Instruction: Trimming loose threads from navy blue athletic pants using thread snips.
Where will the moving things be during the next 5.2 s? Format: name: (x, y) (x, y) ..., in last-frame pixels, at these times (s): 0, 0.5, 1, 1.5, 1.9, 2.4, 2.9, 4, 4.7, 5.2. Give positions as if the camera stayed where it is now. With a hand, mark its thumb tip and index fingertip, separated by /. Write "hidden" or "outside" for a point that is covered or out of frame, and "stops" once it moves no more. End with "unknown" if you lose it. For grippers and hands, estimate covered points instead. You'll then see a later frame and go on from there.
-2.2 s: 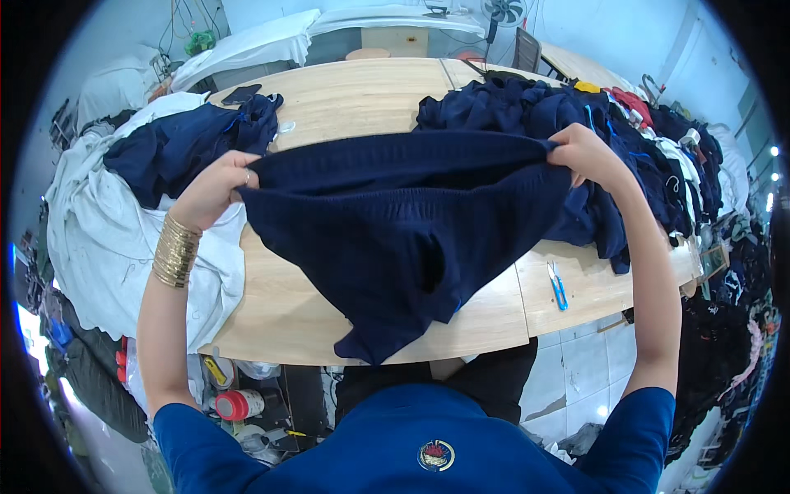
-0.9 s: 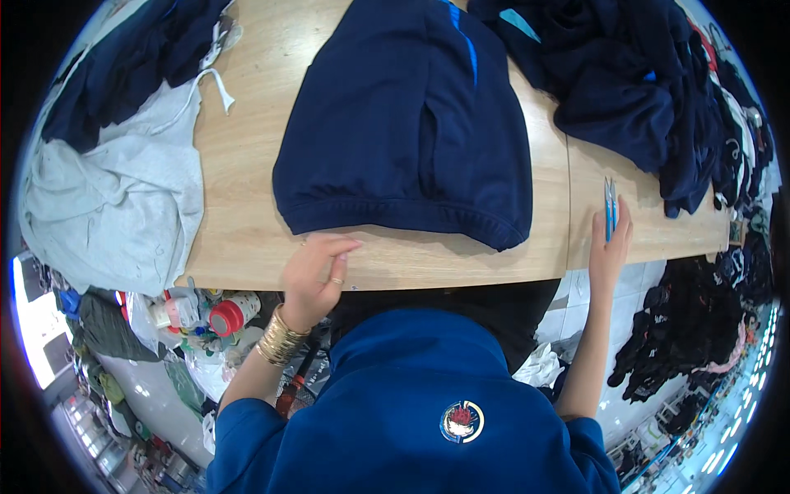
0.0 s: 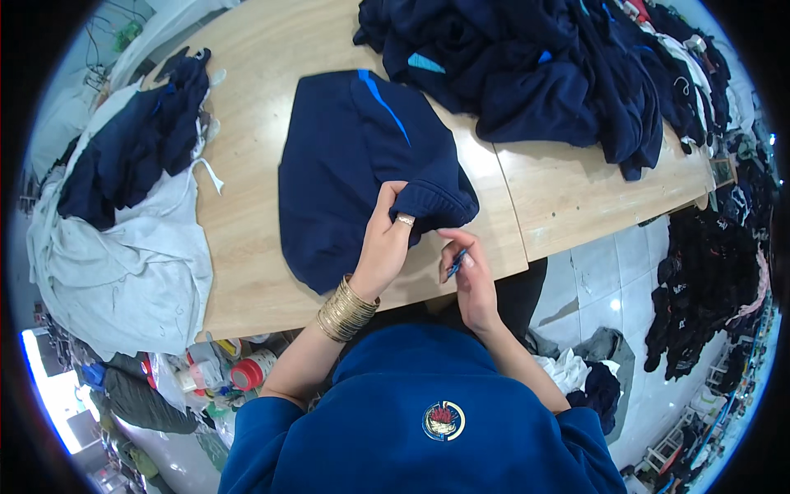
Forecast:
navy athletic pants with blue stripes: (358, 173) (359, 181) (416, 198) (410, 210) (401, 193) (414, 198) (426, 203) (424, 201) (426, 204) (414, 209)
blue thread snips: (456, 263) (441, 217) (596, 201) (497, 208) (482, 194) (498, 187) (497, 275) (480, 269) (472, 266) (541, 230)
left hand: (410, 203)/(415, 195) (346, 194)/(385, 171) (273, 222)/(281, 188) (329, 213)/(328, 194) (314, 200)/(313, 185) (341, 217)/(329, 175) (376, 206)/(403, 203) (429, 256)/(420, 242) (431, 259)/(420, 235) (337, 210)/(344, 203)
right hand: (467, 255)/(449, 230) (413, 225)/(439, 177) (582, 201)/(577, 179) (497, 217)/(500, 193) (480, 205)/(490, 187) (488, 199)/(495, 180) (485, 277)/(493, 246) (467, 280)/(486, 261) (461, 277)/(481, 261) (515, 231)/(527, 216)

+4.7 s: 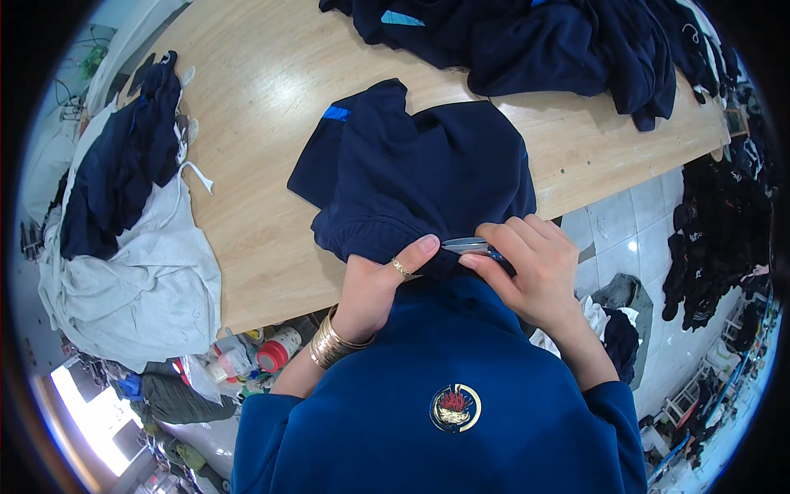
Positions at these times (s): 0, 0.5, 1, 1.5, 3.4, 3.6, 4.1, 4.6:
navy athletic pants with blue stripes: (420, 179) (411, 179) (392, 176) (395, 172) (384, 162) (378, 162) (378, 179) (377, 183)
blue thread snips: (475, 247) (551, 200) (531, 200) (516, 167) (478, 208) (477, 209) (473, 223) (536, 166)
left hand: (430, 244)/(417, 214) (325, 199)/(333, 186) (311, 215)/(315, 198) (349, 195)/(360, 190) (441, 196)/(440, 191) (436, 200)/(435, 196) (332, 225)/(326, 216) (343, 203)/(340, 195)
right hand: (463, 260)/(485, 240) (522, 202)/(535, 183) (516, 194)/(519, 182) (499, 172)/(499, 154) (471, 216)/(488, 207) (469, 218)/(485, 208) (479, 221)/(459, 190) (531, 184)/(512, 154)

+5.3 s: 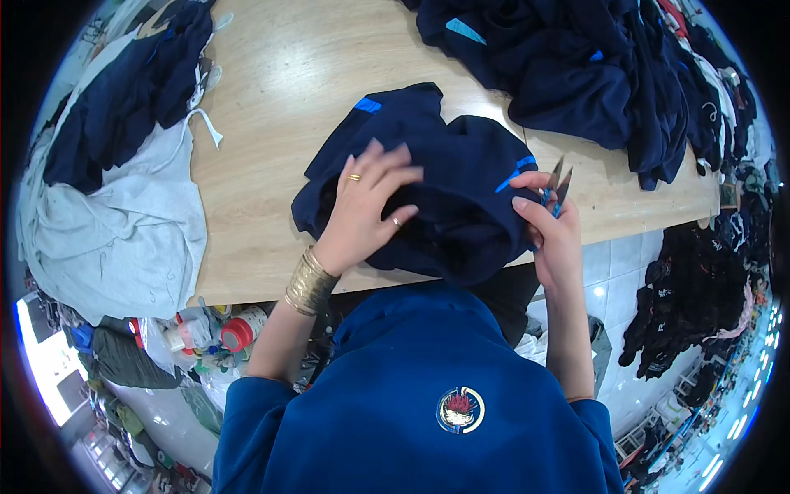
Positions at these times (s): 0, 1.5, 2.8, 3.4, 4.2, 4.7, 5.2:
navy athletic pants with blue stripes: (432, 185) (437, 183) (456, 156) (471, 183) (472, 165) (465, 176) (465, 175)
blue thread snips: (555, 189) (603, 194) (564, 249) (569, 263) (540, 263) (566, 254) (518, 256)
left hand: (405, 205)/(416, 173) (302, 156)/(315, 148) (475, 225)/(491, 177) (475, 238)/(481, 159) (478, 250)/(487, 167) (489, 255)/(497, 236) (488, 238)/(487, 233)
right hand: (518, 203)/(518, 184) (585, 216)/(579, 211) (527, 236)/(531, 219) (534, 254)/(538, 246) (501, 257)/(507, 238) (542, 238)/(547, 227) (511, 267)/(528, 251)

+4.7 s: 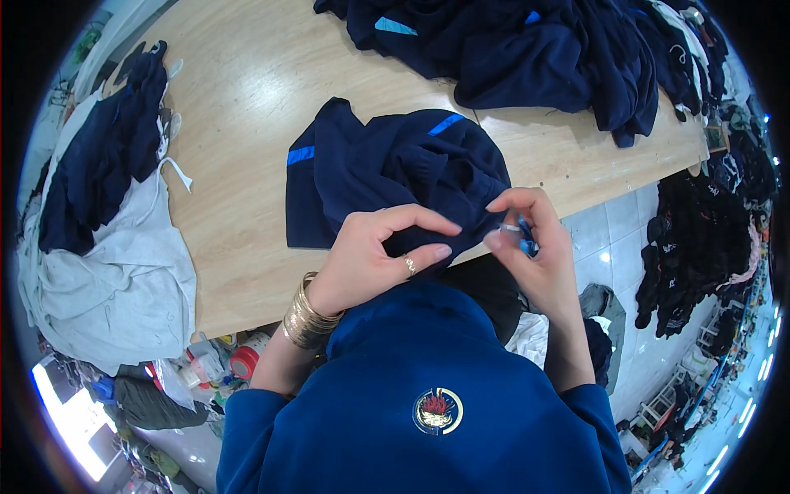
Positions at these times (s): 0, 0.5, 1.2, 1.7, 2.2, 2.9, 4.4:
navy athletic pants with blue stripes: (401, 175) (399, 176) (399, 176) (398, 177) (397, 177) (385, 194) (375, 210)
blue thread snips: (523, 236) (474, 247) (469, 248) (470, 250) (472, 251) (459, 219) (479, 256)
left hand: (440, 251)/(447, 230) (435, 234)/(435, 229) unknown
right hand: (492, 223)/(498, 210) (468, 259)/(484, 239) (468, 257)/(483, 241) (469, 256)/(484, 243) (461, 259)/(476, 244) (427, 243)/(407, 224) (450, 308)/(439, 279)

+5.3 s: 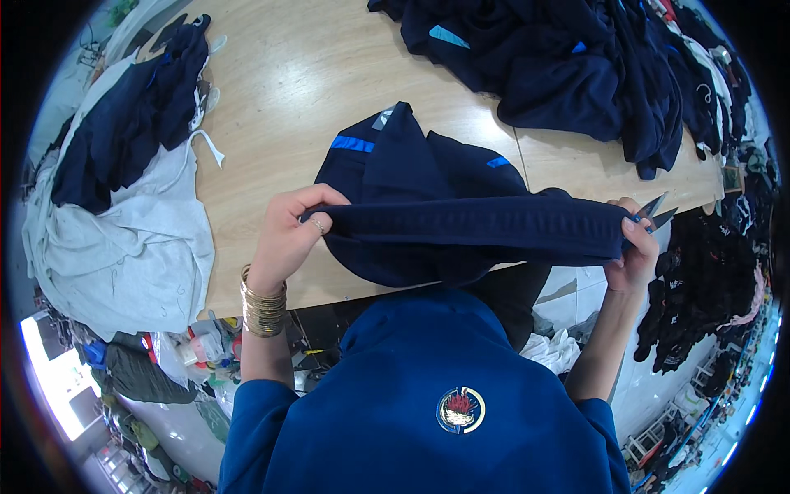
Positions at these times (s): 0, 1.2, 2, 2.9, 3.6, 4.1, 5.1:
navy athletic pants with blue stripes: (438, 207) (464, 210) (464, 208) (439, 202) (447, 199) (456, 193) (457, 180)
blue thread snips: (648, 217) (639, 203) (631, 202) (594, 179) (592, 181) (619, 227) (549, 252)
left hand: (322, 223)/(342, 213) (318, 218)/(340, 205) (295, 216)/(316, 200) (360, 235)/(390, 219) (444, 238)/(463, 195) (479, 253)/(487, 230) (481, 256)/(476, 240)
right hand: (626, 218)/(620, 222) (613, 203)/(617, 181) (607, 206)/(606, 183) (568, 188)/(564, 196) (573, 186)/(567, 203) (583, 238)/(586, 233) (528, 258)/(542, 224)

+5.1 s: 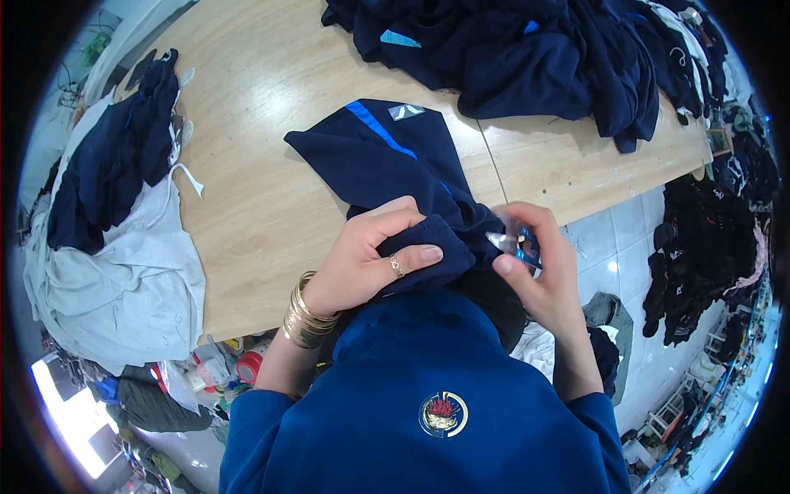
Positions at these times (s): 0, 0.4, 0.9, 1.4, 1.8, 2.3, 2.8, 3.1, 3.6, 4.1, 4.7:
blue thread snips: (515, 245) (505, 263) (505, 266) (493, 267) (478, 271) (486, 271) (485, 276) (483, 279) (482, 277) (486, 275) (477, 276)
left hand: (440, 259)/(436, 242) (441, 264)/(435, 247) (429, 269)/(423, 254) (419, 265)/(424, 252) (415, 267)/(424, 255) (416, 270)/(429, 254) (417, 267)/(427, 254) (422, 271)/(427, 257) (420, 269)/(419, 258) (424, 271)/(418, 259) (434, 270)/(423, 258)
right hand: (493, 254)/(504, 217) (487, 280)/(504, 245) (488, 276)/(501, 252) (476, 280)/(488, 253) (468, 286)/(478, 259) (472, 281)/(483, 260) (474, 287)/(488, 264) (472, 290)/(483, 267) (472, 287)/(488, 269) (476, 285)/(491, 266) (469, 288)/(485, 266)

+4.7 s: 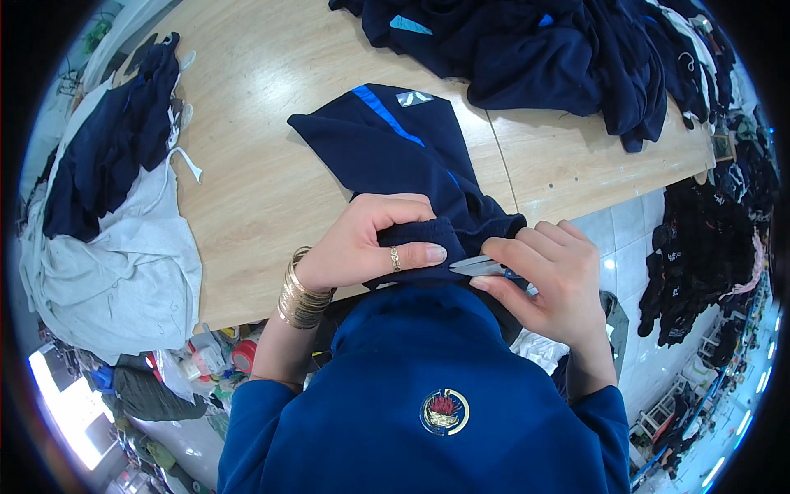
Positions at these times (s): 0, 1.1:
left hand: (444, 260)/(431, 248) (439, 261)/(446, 255)
right hand: (478, 279)/(495, 257) (477, 267)/(488, 241)

